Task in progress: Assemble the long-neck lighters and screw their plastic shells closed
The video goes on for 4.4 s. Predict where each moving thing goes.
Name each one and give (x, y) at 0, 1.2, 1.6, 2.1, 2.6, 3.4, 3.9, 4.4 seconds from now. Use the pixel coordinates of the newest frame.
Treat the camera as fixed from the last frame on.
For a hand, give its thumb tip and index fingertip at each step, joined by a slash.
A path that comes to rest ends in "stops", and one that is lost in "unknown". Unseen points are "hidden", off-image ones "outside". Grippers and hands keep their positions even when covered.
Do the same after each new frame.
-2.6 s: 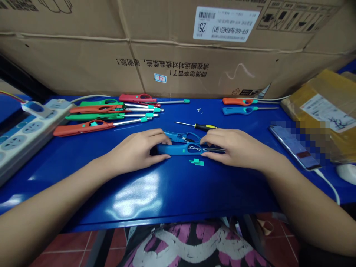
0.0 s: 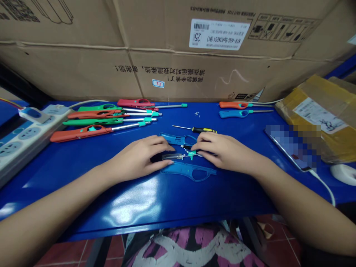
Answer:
right hand: (202, 152)/(193, 152) (190, 160)/(187, 156) (188, 159)/(187, 155) (189, 159)/(190, 159) (191, 156)/(190, 160) (192, 155)/(191, 158) (190, 154)/(190, 157) (191, 153)/(190, 155)

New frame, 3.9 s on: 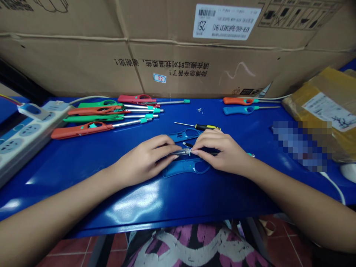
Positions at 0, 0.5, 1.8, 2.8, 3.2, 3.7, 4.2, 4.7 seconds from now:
lighter gas tank with wires and metal neck: (185, 152) (184, 151) (186, 155) (185, 153) (185, 153) (185, 157) (182, 164) (183, 166)
left hand: (176, 156)/(185, 151) (176, 156)/(184, 150) (177, 159)/(186, 153) (176, 157)/(186, 151) (176, 158)/(186, 152) (178, 163)/(186, 156) (173, 178)/(180, 161) (176, 176)/(181, 162)
right hand: (193, 152)/(193, 155) (194, 151)/(193, 153) (192, 151)/(195, 156) (193, 152)/(195, 155) (194, 152)/(194, 152) (191, 157)/(193, 158) (192, 163)/(196, 166) (191, 164)/(196, 167)

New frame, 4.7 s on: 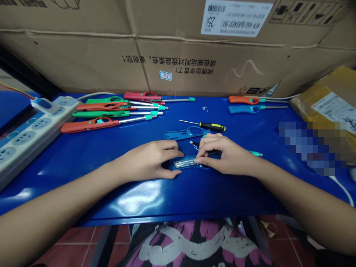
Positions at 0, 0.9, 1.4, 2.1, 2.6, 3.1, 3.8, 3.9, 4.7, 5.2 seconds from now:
blue lighter shell half (cover): (189, 165) (195, 165) (195, 165) (200, 163) (179, 134) stops
blue lighter shell half (base): (186, 133) (186, 133) (172, 137) (201, 181) (181, 148) (189, 153) stops
lighter gas tank with wires and metal neck: (187, 162) (199, 141) (201, 137) (202, 134) (204, 131) (204, 139) (192, 158) stops
left hand: (180, 172)/(185, 159) (178, 163)/(177, 149) (162, 147)/(159, 140) (184, 188)/(192, 174) (164, 154)/(169, 146) (172, 162)/(177, 152) (186, 166)/(189, 152) (186, 167)/(189, 152) (185, 156)/(192, 151) (183, 155)/(193, 151)
right hand: (196, 161)/(200, 164) (208, 141)/(212, 146) (210, 138)/(212, 142) (210, 135)/(211, 139) (211, 132)/(215, 136) (213, 139)/(216, 143) (199, 156)/(201, 158) (198, 156)/(200, 158) (198, 158)/(199, 155) (198, 154)/(201, 148)

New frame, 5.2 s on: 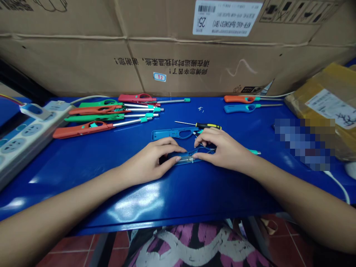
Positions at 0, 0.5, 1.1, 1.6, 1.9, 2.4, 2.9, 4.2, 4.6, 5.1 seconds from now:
blue lighter shell half (base): (186, 157) (192, 156) (194, 156) (193, 157) (192, 157) (191, 157) (190, 157) (194, 156) (195, 156) (187, 155)
lighter gas tank with wires and metal neck: (186, 159) (187, 159) (187, 157) (189, 157) (188, 155) (188, 156) (187, 154) (185, 155) (186, 158) (185, 168)
left hand: (179, 157)/(189, 153) (178, 163)/(186, 159) (179, 161)/(188, 156) (178, 161)/(191, 157) (178, 160)/(189, 154) (180, 160)/(189, 155) (180, 159)/(189, 153) (178, 160)/(186, 153) (178, 163)/(189, 156) (178, 174)/(190, 167)
right hand: (194, 155)/(197, 149) (203, 152)/(203, 153) (195, 164)/(192, 156) (196, 160)/(195, 159) (195, 157)/(197, 160) (195, 157)/(197, 162) (194, 153)/(195, 156) (223, 156)/(222, 156) (227, 155)/(225, 157) (204, 149)/(198, 147)

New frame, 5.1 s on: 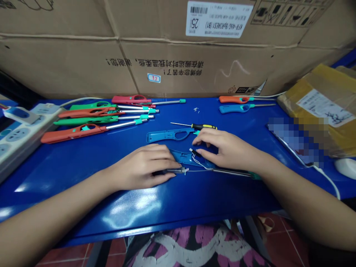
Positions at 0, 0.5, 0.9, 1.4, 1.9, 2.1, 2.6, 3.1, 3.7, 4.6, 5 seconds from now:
blue lighter shell half (base): (183, 157) (181, 158) (180, 159) (178, 159) (184, 157) (183, 156) (184, 157) (183, 157) (183, 157) (176, 157) (171, 157)
lighter gas tank with wires and metal neck: (181, 171) (178, 170) (180, 171) (180, 171) (177, 172) (177, 172) (175, 173) (176, 173) (175, 173) (176, 166) (175, 157)
left hand: (174, 177)/(186, 169) (172, 161)/(179, 151) (173, 165)/(179, 156) (175, 166)/(180, 156) (172, 163)/(177, 154) (172, 163)/(177, 154) (171, 163)/(177, 156) (171, 163)/(177, 155) (172, 163)/(178, 156) (170, 171)/(169, 167) (168, 167)/(172, 149)
right hand: (199, 150)/(194, 148) (201, 157)/(196, 154) (199, 156)/(190, 155) (200, 156)/(183, 156) (223, 159)/(218, 151) (221, 168)/(222, 162) (218, 162)/(215, 163) (216, 161)/(215, 162) (221, 159)/(214, 162) (181, 173)/(179, 166) (179, 160)/(173, 156)

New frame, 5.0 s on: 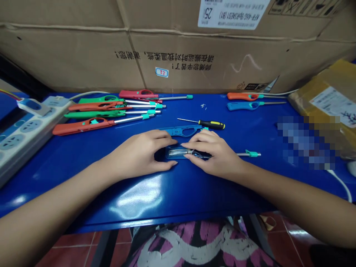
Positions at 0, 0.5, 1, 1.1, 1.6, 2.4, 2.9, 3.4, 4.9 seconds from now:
blue lighter shell half (base): (179, 152) (180, 154) (179, 152) (180, 152) (179, 152) (190, 150) (196, 148) (196, 150) (193, 151)
lighter gas tank with wires and metal neck: (182, 152) (180, 153) (181, 154) (181, 155) (181, 155) (183, 153) (189, 152) stops
teal plastic trigger: (205, 129) (205, 129) hidden hidden hidden (208, 132) (207, 131) (202, 140) (199, 150)
left hand: (176, 162)/(180, 145) (174, 159)/(177, 152) (177, 154)/(179, 149) (177, 154)/(178, 150) (177, 154)/(179, 149) (177, 152)/(183, 146) (180, 161)/(194, 150) (177, 160)/(196, 152) (177, 159)/(192, 151)
right hand: (187, 155)/(181, 151) (185, 156)/(180, 153) (185, 158)/(181, 152) (187, 154)/(184, 152) (186, 159)/(182, 154) (205, 132)/(201, 132) (212, 135)/(214, 133) (210, 142)/(213, 145) (206, 152)/(211, 155)

